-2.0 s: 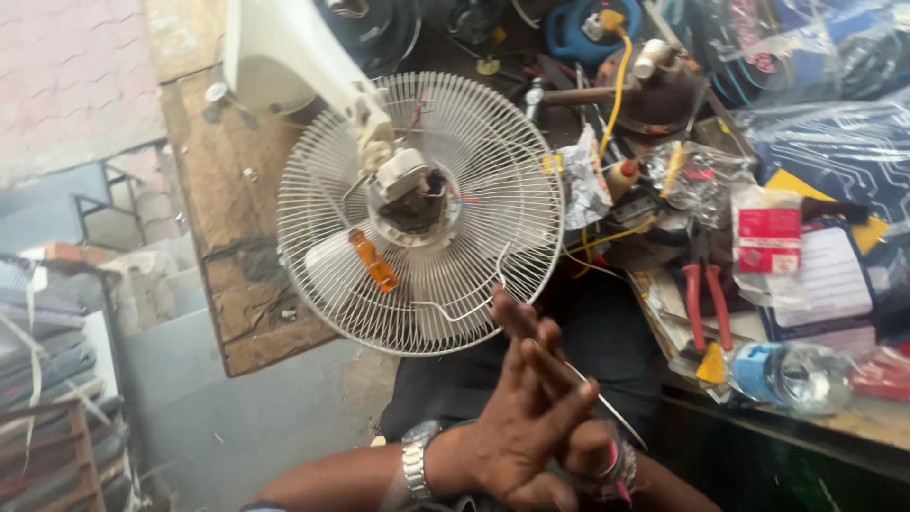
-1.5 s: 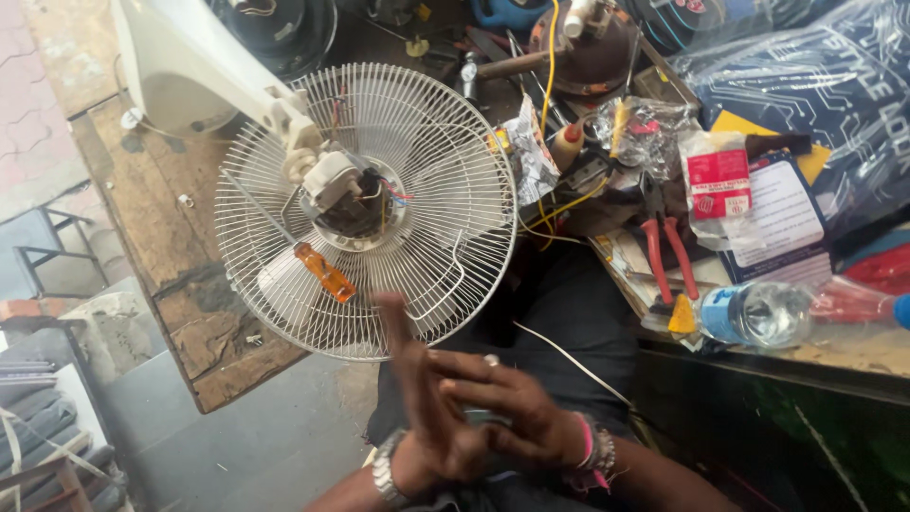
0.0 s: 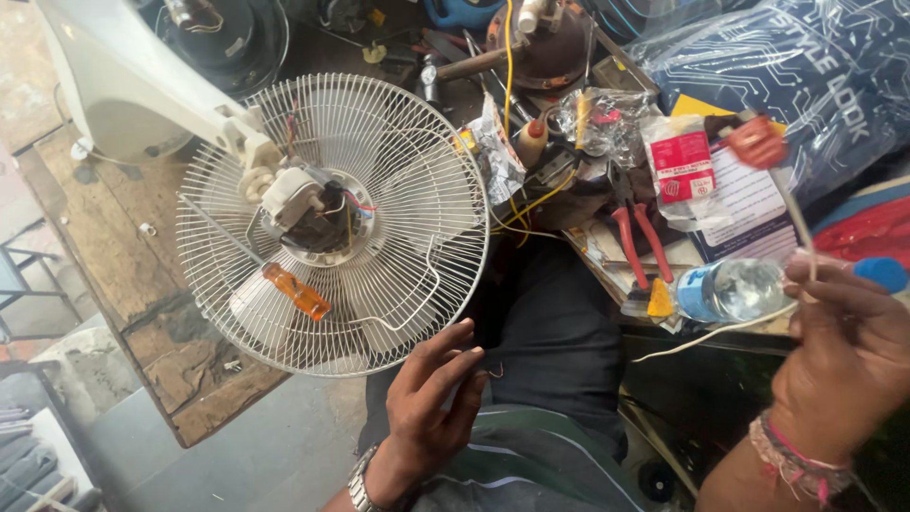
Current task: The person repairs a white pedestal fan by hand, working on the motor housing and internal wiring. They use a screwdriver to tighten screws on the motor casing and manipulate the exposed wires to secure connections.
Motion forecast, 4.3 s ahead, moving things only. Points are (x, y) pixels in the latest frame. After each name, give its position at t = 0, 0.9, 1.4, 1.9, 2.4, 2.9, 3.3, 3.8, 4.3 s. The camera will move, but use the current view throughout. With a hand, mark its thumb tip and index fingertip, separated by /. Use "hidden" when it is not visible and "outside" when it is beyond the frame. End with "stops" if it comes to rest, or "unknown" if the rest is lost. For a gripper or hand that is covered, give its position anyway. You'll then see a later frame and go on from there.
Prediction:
white power cord with red plug: (793, 213) (664, 221) stops
left hand: (482, 370)/(478, 349) (480, 363)/(474, 334) (515, 378)/(521, 359) (734, 380)/(814, 316) outside unknown
right hand: (797, 284)/(808, 288) (643, 216)/(684, 181) (564, 336)/(565, 309) (685, 347)/(691, 330) unknown

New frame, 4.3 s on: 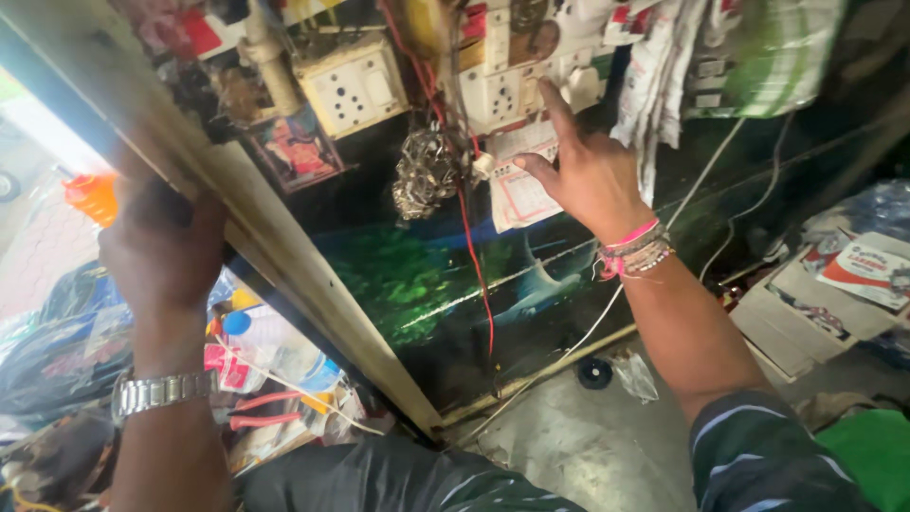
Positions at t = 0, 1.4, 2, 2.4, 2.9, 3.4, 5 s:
left hand: (207, 191)/(165, 163) outside outside outside outside outside outside
right hand: (517, 165)/(549, 81) outside outside outside outside outside outside

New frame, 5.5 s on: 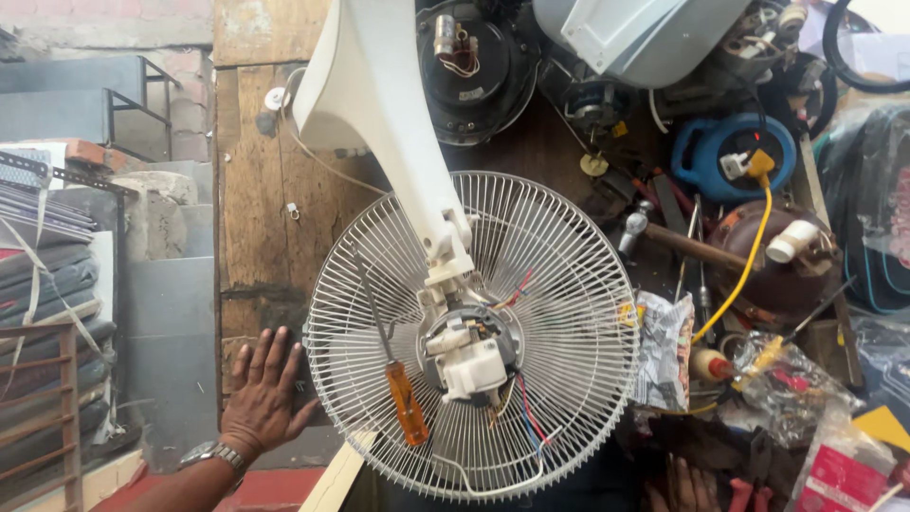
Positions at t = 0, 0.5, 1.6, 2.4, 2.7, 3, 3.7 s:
left hand: (315, 401)/(292, 343) (312, 397)/(289, 339) (325, 372)/(303, 320) (321, 368)/(299, 317) (319, 371)/(299, 316) (310, 403)/(298, 335) (321, 413)/(313, 341)
right hand: (633, 482)/(645, 466) (657, 497)/(654, 473) (675, 492)/(667, 462) (668, 489)/(666, 471) (675, 498)/(675, 464) (667, 494)/(666, 479) (667, 507)/(664, 482)

